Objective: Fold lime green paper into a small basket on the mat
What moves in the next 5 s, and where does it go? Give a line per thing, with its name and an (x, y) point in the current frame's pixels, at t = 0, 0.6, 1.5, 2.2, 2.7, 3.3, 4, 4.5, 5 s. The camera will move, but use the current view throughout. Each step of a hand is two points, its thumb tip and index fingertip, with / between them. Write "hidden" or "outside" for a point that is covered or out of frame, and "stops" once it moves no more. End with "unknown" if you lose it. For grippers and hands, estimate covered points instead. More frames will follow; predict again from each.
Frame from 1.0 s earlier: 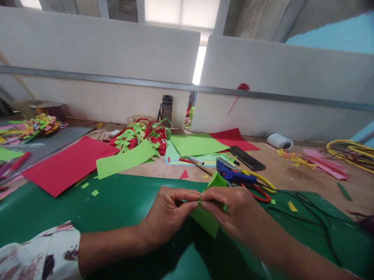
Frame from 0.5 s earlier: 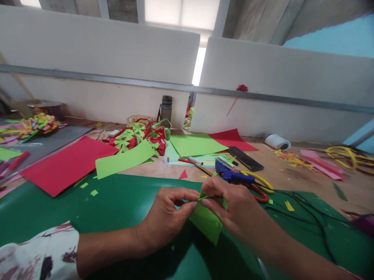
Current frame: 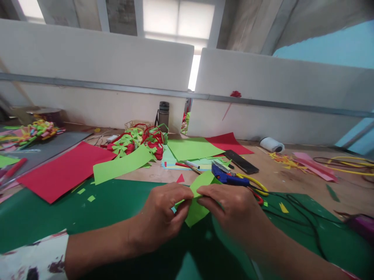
lime green folded paper: (198, 201) (199, 204) (197, 216) (196, 215) (194, 214) (195, 214) (195, 215) (197, 215) (197, 224)
left hand: (188, 201)/(198, 201) (189, 199)/(192, 203) (189, 197)/(194, 202) (190, 197)/(191, 201) (188, 196)/(194, 203) (189, 197)/(190, 204) stops
right hand: (200, 195)/(199, 202) (203, 194)/(200, 197) (203, 194)/(198, 203) (205, 195)/(203, 204) (203, 197)/(201, 206) (202, 199)/(199, 208) (199, 193)/(194, 199) (207, 192)/(199, 195) (201, 194)/(196, 197)

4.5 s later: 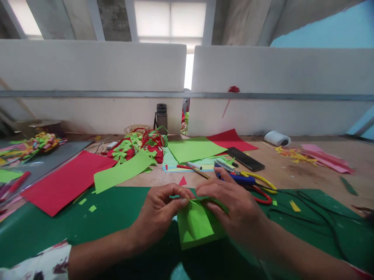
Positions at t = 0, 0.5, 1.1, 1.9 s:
lime green folded paper: (198, 222) (198, 232) (198, 232) (205, 240)
left hand: (190, 199)/(190, 206) (190, 201)/(190, 207) (189, 203)/(190, 210) (191, 206)/(191, 214)
right hand: (207, 197)/(198, 200) (201, 199)/(196, 203) (202, 200)/(197, 207) (201, 204)/(198, 214)

